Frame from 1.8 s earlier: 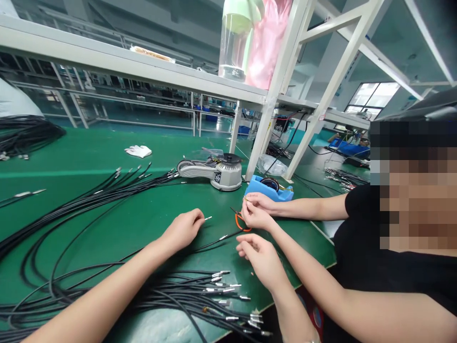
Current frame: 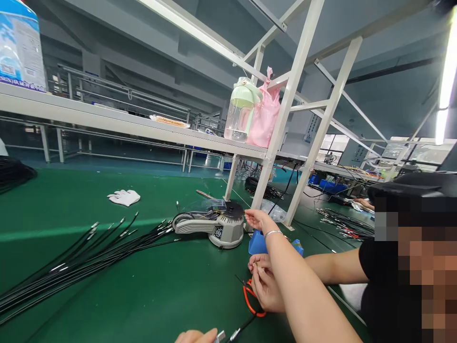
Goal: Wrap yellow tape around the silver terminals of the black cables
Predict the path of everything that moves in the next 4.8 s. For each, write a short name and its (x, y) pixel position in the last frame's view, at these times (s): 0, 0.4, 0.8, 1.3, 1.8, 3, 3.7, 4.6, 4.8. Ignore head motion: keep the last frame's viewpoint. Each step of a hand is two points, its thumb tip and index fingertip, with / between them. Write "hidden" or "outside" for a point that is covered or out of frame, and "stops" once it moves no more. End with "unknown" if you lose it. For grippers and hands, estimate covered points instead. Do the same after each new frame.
black cable with silver terminal: hidden (216, 330) outside outside outside (223, 340) (225, 341) outside outside
piece of yellow tape: (244, 212) (250, 222) outside outside outside outside (224, 338) (222, 342) (223, 341)
right hand: (246, 208)/(246, 210) (255, 225)/(249, 227) outside outside outside outside outside outside outside

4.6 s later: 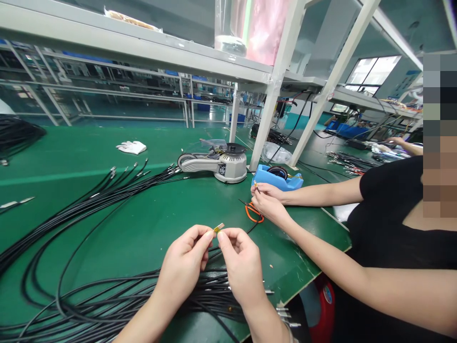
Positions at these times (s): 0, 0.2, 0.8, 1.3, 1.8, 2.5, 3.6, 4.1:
black cable with silver terminal: (215, 231) (215, 231) (215, 257) (226, 247) (228, 245) (228, 245) (230, 248) (234, 248)
piece of yellow tape: (216, 231) (216, 230) (217, 256) (229, 245) (230, 244) (230, 245) (231, 247) (236, 247)
left hand: (216, 231)/(213, 244) (216, 231)/(213, 245) (219, 255)/(211, 270) (230, 247)/(225, 260) (234, 247)/(232, 255) (234, 248)/(232, 255) (231, 251)/(237, 253) (233, 251)/(239, 250)
right hand: (221, 234)/(218, 238) (221, 232)/(218, 237) (225, 257)/(218, 256) (236, 242)/(237, 249) (235, 239)/(237, 247) (234, 240)/(235, 245) (240, 246)/(239, 253) (239, 245)/(241, 254)

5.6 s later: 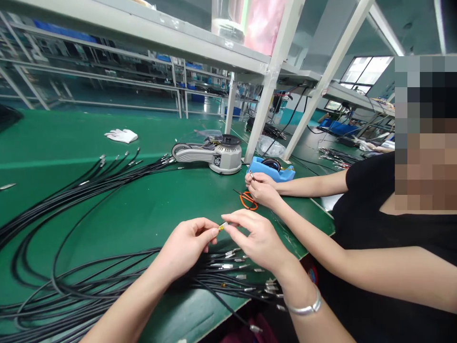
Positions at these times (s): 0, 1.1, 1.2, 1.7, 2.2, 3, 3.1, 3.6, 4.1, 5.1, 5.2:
black cable with silver terminal: (218, 229) (227, 242) (227, 241) (225, 231) (223, 234) (223, 238) (223, 238) (226, 238) (221, 227) (214, 228) (214, 230)
piece of yellow tape: (221, 228) (228, 242) (228, 241) (228, 231) (226, 234) (225, 237) (225, 237) (227, 237) (223, 225) (216, 226) (217, 228)
left hand: (221, 231)/(219, 239) (222, 242)/(226, 252) (222, 241)/(226, 251) (222, 233)/(227, 237) (222, 235)/(224, 242) (222, 238)/(223, 246) (221, 239)/(223, 246) (224, 240)/(224, 248) (222, 228)/(222, 241) (217, 229)/(213, 243) (216, 231)/(209, 246)
right hand: (229, 228)/(223, 220) (234, 244)/(232, 252) (235, 245)/(232, 251) (233, 230)/(227, 231) (232, 235)/(223, 234) (232, 238)/(227, 244) (232, 240)/(228, 245) (234, 241)/(230, 245) (234, 220)/(227, 223) (222, 226)/(217, 215) (223, 226)/(217, 222)

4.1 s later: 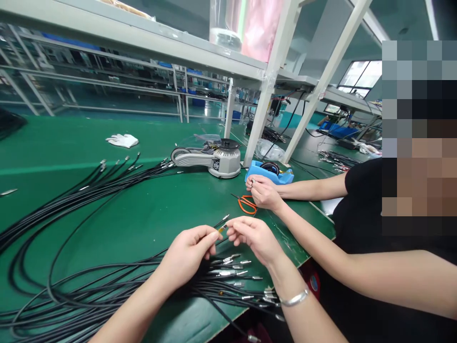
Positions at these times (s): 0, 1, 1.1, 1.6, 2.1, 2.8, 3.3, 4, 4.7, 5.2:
black cable with silver terminal: (218, 232) (211, 233) (211, 236) (217, 238) (225, 253) (225, 255) (225, 254) (227, 256) (226, 246) (224, 238)
piece of yellow tape: (220, 231) (213, 231) (214, 233) (220, 237) hidden hidden (226, 254) (228, 256) (229, 247) (227, 237)
left hand: (219, 234)/(219, 247) (214, 234)/(209, 249) (213, 237)/(206, 252) (223, 240)/(222, 249) (218, 255)/(228, 263) (220, 258)/(223, 274) (221, 255)/(227, 265) (223, 256)/(229, 264) (224, 245)/(227, 253) (224, 241)/(228, 245)
right hand: (231, 225)/(224, 228) (219, 231)/(214, 220) (220, 231)/(214, 227) (228, 239)/(224, 240) (232, 253)/(231, 260) (231, 258)/(230, 264) (234, 257)/(232, 263) (234, 262)/(232, 263) (231, 244)/(231, 251) (230, 238)/(227, 233)

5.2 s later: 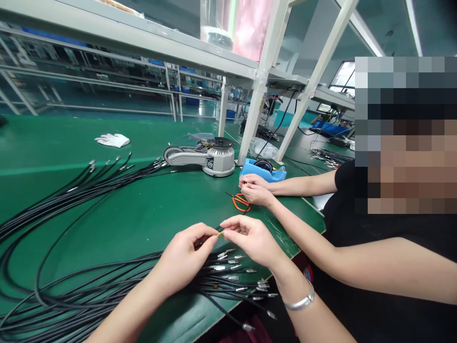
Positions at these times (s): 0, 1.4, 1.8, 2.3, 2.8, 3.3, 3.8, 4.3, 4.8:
black cable with silver terminal: (218, 234) (198, 225) (220, 249) (196, 277) (198, 277) (198, 278) (198, 277) stops
piece of yellow tape: (221, 233) (201, 223) (224, 250) (217, 289) (214, 298) stops
orange-handled scissors: (239, 201) (225, 201) (241, 245) (244, 296) (244, 340) (243, 337) (240, 337) (241, 334) (235, 338)
left hand: (218, 237)/(221, 241) (202, 226)/(206, 223) (218, 245)/(217, 245) (218, 280)/(222, 288) (217, 283)/(216, 298) (219, 285)/(219, 299) (218, 283)/(217, 299) (217, 284)/(216, 300) (214, 287)/(215, 298)
right hand: (224, 234)/(220, 229) (223, 205)/(223, 194) (229, 242)/(234, 232) (232, 289)/(238, 274) (239, 325)/outside (238, 321)/outside (236, 325)/outside (240, 315)/outside (232, 324)/outside

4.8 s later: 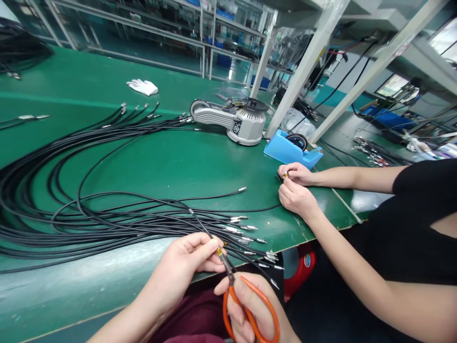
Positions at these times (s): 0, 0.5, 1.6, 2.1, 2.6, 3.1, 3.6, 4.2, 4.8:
black cable with silver terminal: (205, 228) (205, 229) (205, 231) (205, 232) (204, 232) (203, 231) (195, 214) (229, 189) (222, 186)
piece of yellow tape: (219, 252) (219, 254) (218, 257) (218, 258) (215, 259) (219, 254) (218, 223) (232, 189) (224, 184)
orange-handled scissors: (238, 290) (237, 290) (237, 292) (237, 293) (234, 295) (235, 288) (241, 179) (245, 173) (245, 173)
left hand: (223, 242)/(222, 252) (221, 242)/(221, 254) (225, 247)/(217, 260) (225, 248)/(216, 260) (222, 248)/(216, 260) (226, 243)/(221, 255) (216, 218)/(217, 219) (228, 199)/(237, 191) (222, 190)/(229, 193)
right hand: (236, 278)/(216, 296) (234, 279)/(216, 299) (235, 278)/(217, 301) (230, 285)/(215, 304) (228, 284)/(213, 308) (230, 287)/(225, 282) (245, 180)/(238, 176) (239, 182)/(234, 185) (231, 187)/(227, 188)

